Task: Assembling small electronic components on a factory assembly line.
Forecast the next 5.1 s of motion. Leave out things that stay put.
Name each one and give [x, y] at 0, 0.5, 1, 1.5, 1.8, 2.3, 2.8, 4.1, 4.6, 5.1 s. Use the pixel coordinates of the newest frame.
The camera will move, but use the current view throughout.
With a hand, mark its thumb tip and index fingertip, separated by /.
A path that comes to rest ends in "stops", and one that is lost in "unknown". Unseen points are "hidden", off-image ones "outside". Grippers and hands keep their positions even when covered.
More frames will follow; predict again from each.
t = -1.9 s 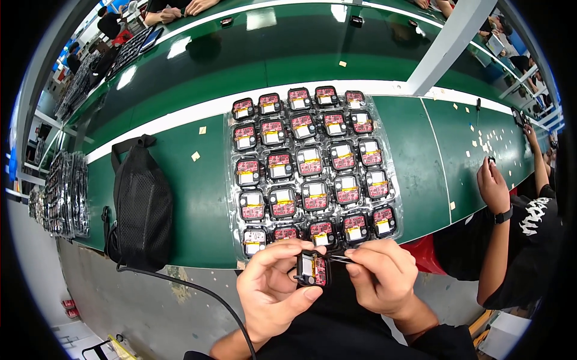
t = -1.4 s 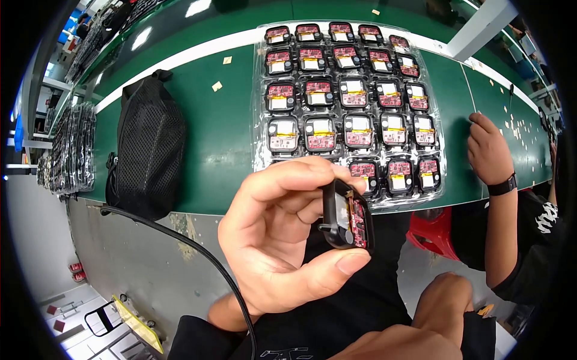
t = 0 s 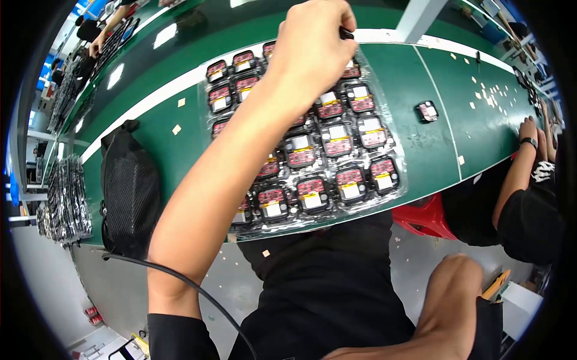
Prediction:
black module with red circuit board: [346, 34] [338, 39] [331, 43] stops
metal tweezers: hidden hidden [453, 121] [438, 125] [436, 120] [440, 124] [436, 122] [448, 127] [447, 124] [435, 130]
left hand: [355, 42]/[344, 28] [326, 53]/[326, 47] [264, 236]/[281, 214] [54, 247]/[51, 230] unknown
right hand: outside outside [437, 123]/[442, 107] [433, 123]/[435, 114] [430, 118]/[432, 110] [431, 118]/[432, 110] [429, 117]/[431, 110] [438, 115]/[441, 107] [443, 117]/[444, 109] [457, 127]/[444, 116]

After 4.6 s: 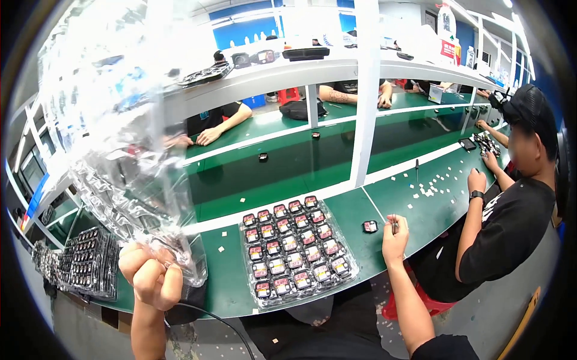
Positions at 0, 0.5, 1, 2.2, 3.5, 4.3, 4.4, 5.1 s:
metal tweezers: [394, 226] [382, 233] [369, 241] [363, 253] [363, 252] hidden hidden hidden
clear plastic tray: [126, 153] [275, 212] [297, 248] [293, 247] [293, 252] [293, 241] stops
left hand: [160, 250]/[174, 268] [255, 311]/[260, 317] [255, 306]/[263, 298] [295, 260]/[297, 244] [294, 231]/[284, 217] [321, 276]/[317, 250] [327, 284]/[324, 258] [333, 285]/[326, 274]
right hand: [389, 223]/[389, 217] [390, 226]/[382, 223] [354, 244]/[354, 233] [348, 256]/[350, 241] [349, 257]/[350, 240] [364, 237]/[373, 227] [363, 237]/[372, 227] [362, 238]/[369, 224]

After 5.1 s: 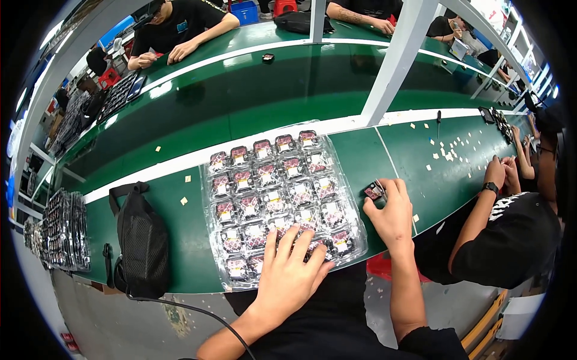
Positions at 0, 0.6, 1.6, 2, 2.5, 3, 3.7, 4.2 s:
metal tweezers: hidden hidden [312, 256] [313, 257] [313, 257] [311, 257] [309, 266] [352, 248]
black module with red circuit board: [374, 191] [369, 206] [290, 264] [293, 265] [293, 266] [291, 266] [277, 273] [237, 279]
left hand: [329, 265]/[321, 250] [335, 266]/[327, 242] [296, 281]/[285, 243] [303, 284]/[288, 244] [303, 283]/[288, 246] [301, 281]/[287, 246] [293, 292]/[272, 257] [254, 286]/[235, 285]
right hand: [371, 199]/[381, 183] [364, 222]/[374, 193] [317, 261]/[317, 249] [319, 261]/[320, 254] [320, 260]/[319, 254] [321, 262]/[318, 255] [318, 268]/[317, 260] [348, 250]/[350, 241]

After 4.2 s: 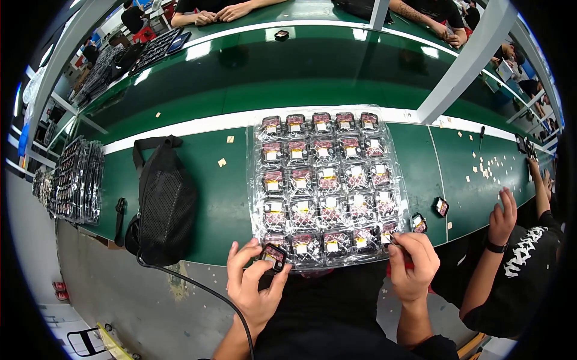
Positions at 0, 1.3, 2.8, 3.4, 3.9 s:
metal tweezers: [396, 242] [370, 242] [420, 222] [420, 225] [418, 228]
black module with red circuit board: [273, 257] [272, 237] stops
left hand: [286, 267]/[268, 263] [290, 267]/[275, 238] outside unknown
right hand: [390, 244]/[397, 235] [367, 244]/[371, 233] [411, 225]/[423, 213] [409, 225]/[422, 214] [405, 227]/[419, 216]

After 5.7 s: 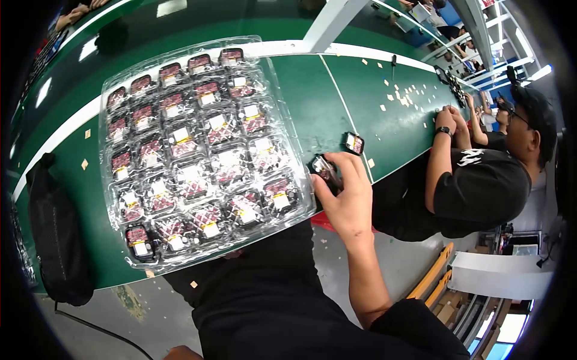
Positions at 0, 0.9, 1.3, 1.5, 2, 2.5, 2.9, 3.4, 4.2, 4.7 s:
metal tweezers: [333, 175] [328, 253] [256, 268] [247, 252] [238, 252] [242, 256] [239, 253] [235, 251] [357, 153] [353, 163]
black module with red circuit board: [353, 143] [353, 143] [353, 143] [353, 143] [353, 143] [353, 143] [353, 143] [353, 143] [355, 146] [347, 154]
black module with red circuit board: [323, 170] [282, 244] [197, 294] [181, 282] [186, 278] [191, 281] [192, 278] [189, 274] [126, 194] [133, 192]
right hand: [317, 177]/[331, 156] [274, 267]/[306, 203] [242, 319]/[248, 255] [257, 258]/[237, 239] [258, 252]/[247, 245] [255, 256]/[247, 247] [252, 251]/[248, 246] [257, 249]/[246, 240] [352, 159]/[359, 144] [348, 167]/[353, 151]

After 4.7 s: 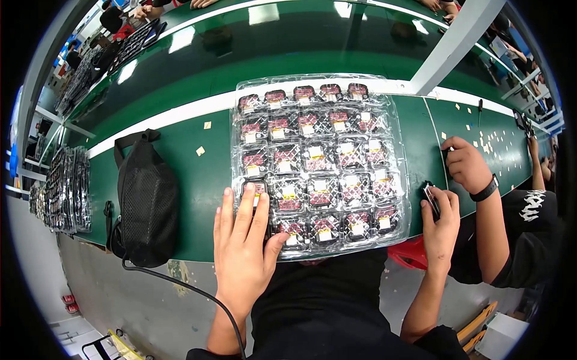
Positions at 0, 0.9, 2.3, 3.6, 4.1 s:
metal tweezers: [432, 201] [403, 259] [336, 257] [333, 259] [330, 261]
black module with red circuit board: [428, 192] [390, 234] [318, 268] [318, 270] [317, 273]
left hand: [287, 234]/[264, 197] [313, 261]/[287, 216] [328, 296]/[317, 241] [332, 295]/[316, 243] [328, 298]/[311, 246]
right hand: [427, 203]/[433, 190] [371, 251]/[401, 220] [340, 260]/[347, 254] [335, 262]/[341, 254] [335, 265]/[340, 257]

